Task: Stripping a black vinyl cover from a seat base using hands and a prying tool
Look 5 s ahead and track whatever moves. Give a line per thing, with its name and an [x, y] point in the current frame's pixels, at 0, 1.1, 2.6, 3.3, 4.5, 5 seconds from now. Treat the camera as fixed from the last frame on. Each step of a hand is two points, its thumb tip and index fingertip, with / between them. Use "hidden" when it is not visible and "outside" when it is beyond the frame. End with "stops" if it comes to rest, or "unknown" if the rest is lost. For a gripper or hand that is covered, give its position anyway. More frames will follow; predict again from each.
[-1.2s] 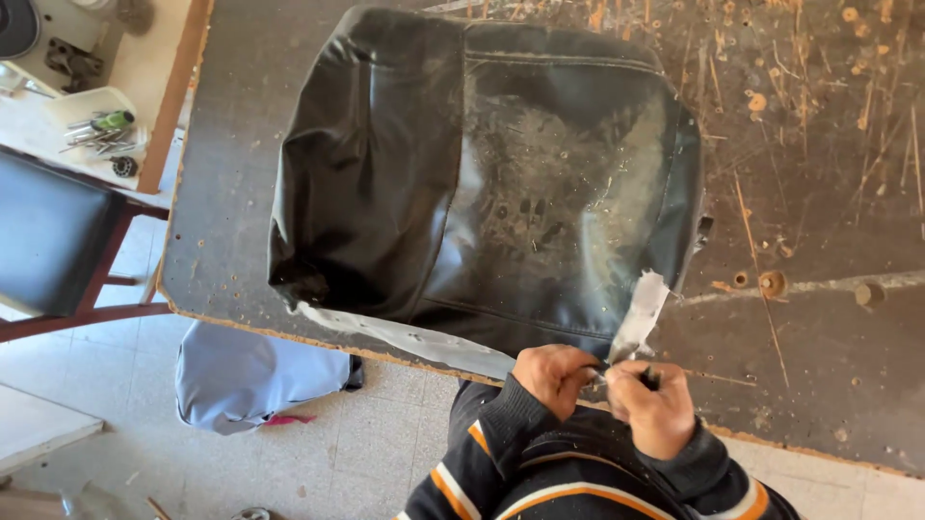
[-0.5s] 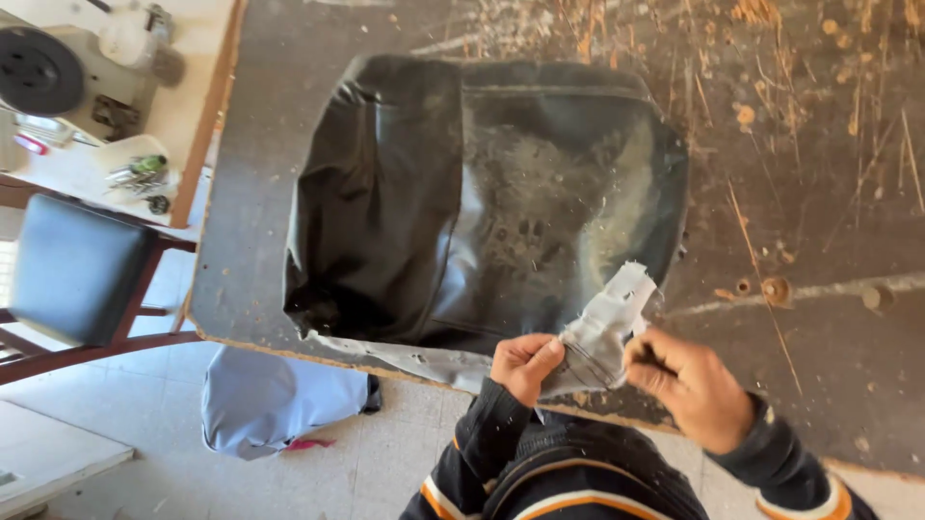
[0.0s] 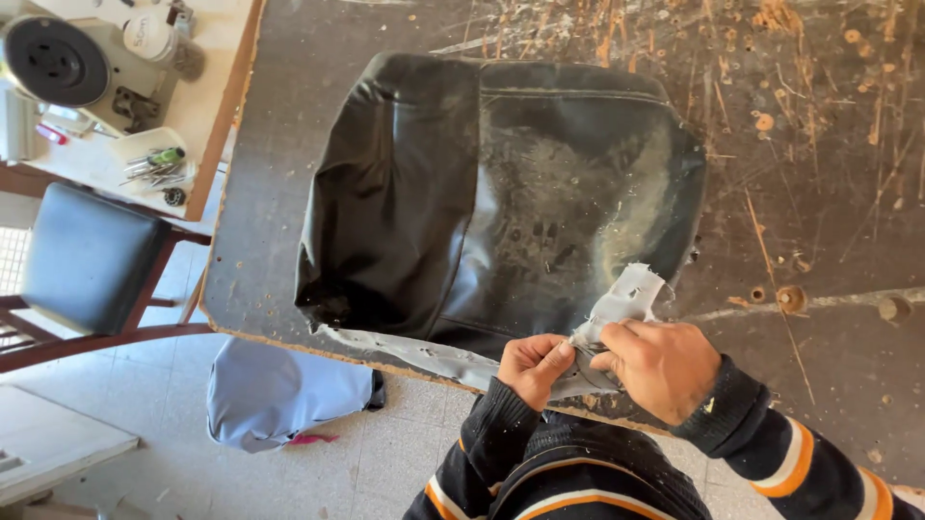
small metal thread snips: [598, 351] [592, 355] [607, 359] [602, 373] [597, 360] [601, 375]
left hand: [571, 346]/[579, 356] [571, 348]/[574, 364] [576, 349]/[577, 367] [590, 357]/[593, 369] [557, 340]/[563, 354] [571, 346]/[575, 361]
right hand: [594, 359]/[619, 351] [586, 366]/[615, 358] [585, 371]/[615, 364] [589, 383]/[615, 380] [586, 374]/[622, 368] [579, 387]/[607, 378]

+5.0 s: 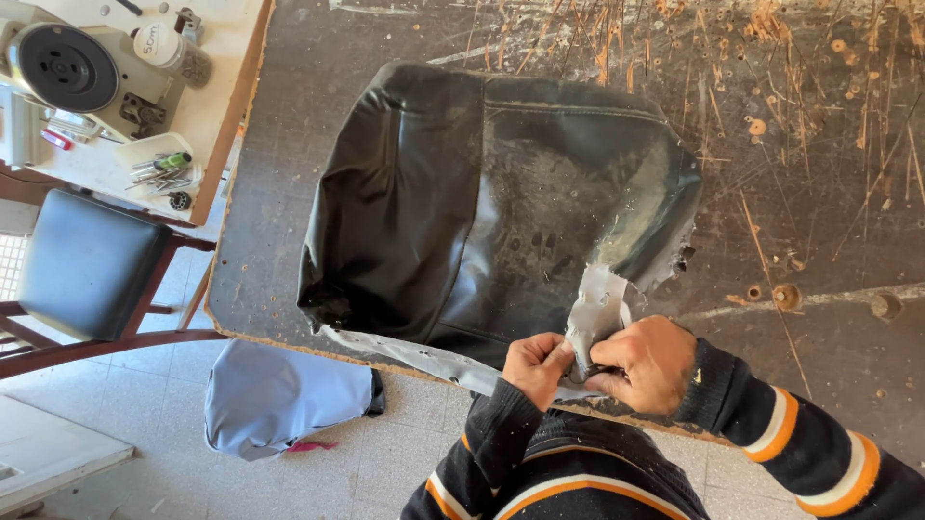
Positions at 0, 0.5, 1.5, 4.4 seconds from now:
black vinyl seat cover with grey lining: [494, 227] [495, 223] [492, 222] [376, 185]
small metal thread snips: [604, 370] [640, 352] [703, 320] [703, 320]
left hand: [574, 342]/[578, 356] [559, 333]/[564, 345] [554, 322]/[558, 335] [374, 258]/[358, 200]
right hand: [583, 382]/[611, 372] [564, 432]/[593, 422] [580, 336]/[586, 341] [474, 310]/[479, 309]

